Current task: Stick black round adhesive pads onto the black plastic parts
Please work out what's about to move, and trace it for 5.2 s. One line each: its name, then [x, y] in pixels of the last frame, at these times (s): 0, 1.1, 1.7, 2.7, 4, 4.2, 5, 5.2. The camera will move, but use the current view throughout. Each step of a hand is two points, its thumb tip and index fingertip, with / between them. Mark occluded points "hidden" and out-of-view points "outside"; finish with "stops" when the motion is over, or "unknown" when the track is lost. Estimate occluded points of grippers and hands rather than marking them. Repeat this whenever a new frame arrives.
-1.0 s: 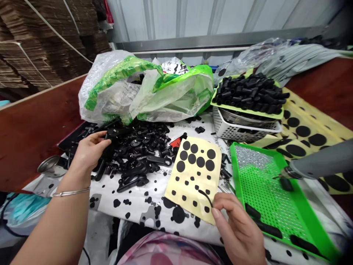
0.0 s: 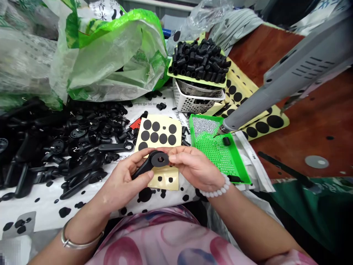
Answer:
black plastic crank handle: [146, 165] [147, 170] [145, 156] [142, 155] [148, 161] stops
left hand: [157, 170]/[157, 150] [160, 174]/[161, 152] [151, 161]/[144, 140] [154, 159]/[147, 145] [151, 162]/[152, 148] stops
right hand: [168, 158]/[171, 160] [167, 159]/[169, 164] [170, 163]/[171, 164] [160, 159]/[161, 160] [162, 151]/[165, 155] [163, 151]/[166, 156] [162, 153]/[164, 158] [161, 153]/[164, 157]

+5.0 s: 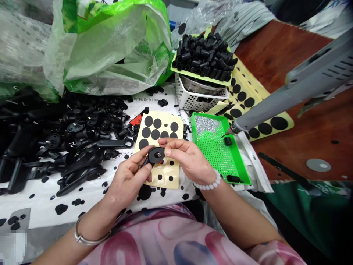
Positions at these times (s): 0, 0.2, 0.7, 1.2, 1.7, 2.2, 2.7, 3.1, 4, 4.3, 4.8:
black round adhesive pad: [157, 155] [156, 155] [154, 155] [153, 155] [152, 154] [151, 163] [138, 174] [98, 164] hidden hidden hidden
black plastic crank handle: [148, 160] [148, 160] [149, 160] [149, 160] [148, 159] [148, 167] [134, 178] [85, 168] hidden hidden hidden
left hand: [155, 164]/[155, 146] [155, 162]/[154, 146] [154, 158]/[153, 147] [154, 158]/[151, 148] [151, 158]/[150, 148] [151, 166]/[155, 154] [134, 169]/[143, 165] [99, 174]/[98, 158] [140, 158]/[140, 143] stops
right hand: [164, 151]/[166, 156] [163, 152]/[166, 156] [161, 152]/[163, 156] [161, 151]/[162, 154] [161, 151]/[161, 154] [149, 156]/[156, 157] [139, 183]/[138, 169] [155, 168]/[152, 165] [144, 143]/[145, 144] [144, 141]/[144, 141] [147, 141]/[147, 143]

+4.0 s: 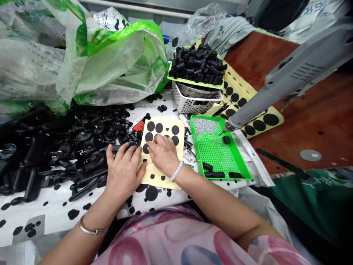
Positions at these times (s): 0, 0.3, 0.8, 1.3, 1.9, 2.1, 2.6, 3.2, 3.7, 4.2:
yellow backing sheet with black pads: [162, 152] [162, 152] [164, 154] [167, 158] [171, 159] [171, 161] stops
black round adhesive pad: [146, 149] [146, 149] [149, 149] [152, 152] [156, 159] [156, 166] [162, 163] [154, 159] [157, 158] [160, 155]
left hand: [145, 161]/[145, 147] [145, 161]/[143, 149] [146, 161]/[143, 149] [147, 162]/[145, 150] [147, 161]/[145, 150] [147, 160]/[144, 149] [156, 169]/[157, 155] [154, 157]/[149, 155] [154, 156]/[151, 154] [155, 158]/[152, 144]
right hand: [148, 146]/[149, 147] [148, 144]/[148, 145] [151, 145]/[150, 147] [156, 151]/[154, 154] [160, 161]/[158, 164] [161, 168]/[158, 171] [167, 167]/[170, 169] [167, 151]/[166, 148] [162, 154]/[164, 150] [167, 153]/[166, 157]

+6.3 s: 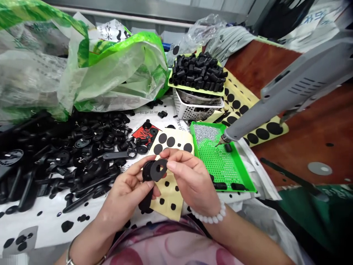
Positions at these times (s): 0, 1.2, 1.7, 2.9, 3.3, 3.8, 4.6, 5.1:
black round adhesive pad: [159, 169] [153, 172] [153, 171] [154, 169] [157, 175] [74, 185] hidden hidden
black plastic crank handle: [147, 184] [149, 189] [150, 189] [151, 184] [153, 188] [67, 197] hidden hidden
bunch of black plastic crank handles: [91, 185] [91, 185] [91, 185] [91, 185] [91, 185] [91, 185] [101, 188] [101, 184]
left hand: [155, 179]/[154, 157] [157, 180]/[156, 156] [156, 175]/[154, 158] [155, 172]/[154, 158] [158, 175]/[161, 164] [76, 190]/[69, 168] [110, 209]/[100, 171] [104, 199]/[95, 168]
right hand: [168, 163]/[170, 167] [160, 168]/[163, 172] [160, 167]/[162, 172] [162, 177]/[164, 161] [164, 171]/[166, 178] [156, 173]/[156, 181] [118, 176]/[116, 171] [128, 179]/[114, 168]

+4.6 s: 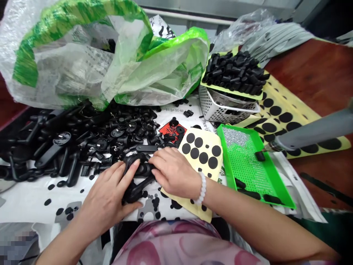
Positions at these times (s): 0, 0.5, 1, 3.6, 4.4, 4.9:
yellow backing sheet with black pads: [194, 169] [194, 169] [194, 169] [194, 169] [203, 181] [206, 186]
bunch of black plastic crank handles: [137, 177] [137, 173] [118, 156] hidden hidden hidden
black round adhesive pad: [186, 149] [186, 149] [186, 149] [186, 149] [186, 149] [187, 165]
left hand: [140, 198]/[138, 161] [137, 187]/[134, 157] [111, 165]/[102, 146] unknown
right hand: [154, 169]/[150, 164] [161, 172]/[149, 160] [153, 149]/[152, 149] [243, 186]/[235, 177] [216, 164]/[208, 159] [206, 159]/[199, 159]

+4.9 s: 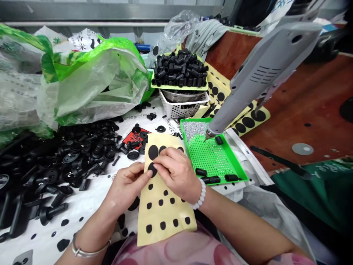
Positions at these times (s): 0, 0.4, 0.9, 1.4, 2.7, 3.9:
black round adhesive pad: [153, 169] [149, 174] [174, 173] [170, 179] [155, 170] [155, 175]
black plastic crank handle: outside outside outside outside [141, 175] [141, 185]
left hand: [155, 171]/[157, 170] [148, 165]/[141, 180] [135, 158]/[136, 154] outside [150, 180]/[148, 162] [152, 187]/[153, 165]
right hand: [156, 162]/[153, 163] [156, 174]/[152, 179] [179, 182]/[174, 181] [172, 190]/[169, 188] [158, 167]/[160, 170] [156, 171]/[157, 175]

